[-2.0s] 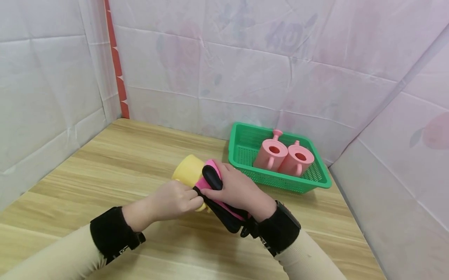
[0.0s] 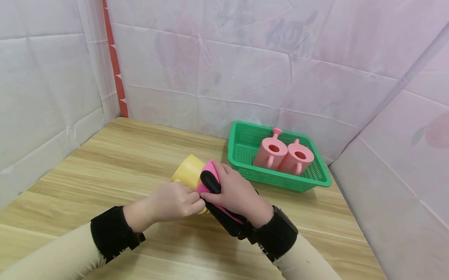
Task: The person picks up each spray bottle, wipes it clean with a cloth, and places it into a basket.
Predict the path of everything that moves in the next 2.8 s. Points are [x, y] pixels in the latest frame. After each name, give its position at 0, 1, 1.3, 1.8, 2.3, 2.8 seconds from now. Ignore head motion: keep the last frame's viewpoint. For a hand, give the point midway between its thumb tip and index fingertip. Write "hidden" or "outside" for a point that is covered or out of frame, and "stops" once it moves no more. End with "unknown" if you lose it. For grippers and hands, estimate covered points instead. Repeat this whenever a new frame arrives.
yellow watering can: [194, 177] [206, 200] [198, 185] [196, 173] [208, 200] [188, 169]
pink cloth with black trim: [220, 194] [209, 188] [213, 183] [221, 189] [212, 186] [217, 173]
left hand: [204, 206] [213, 218] [211, 209] [209, 201] [215, 214] [204, 194]
right hand: [212, 179] [200, 177] [206, 178] [211, 178] [206, 178] [210, 158]

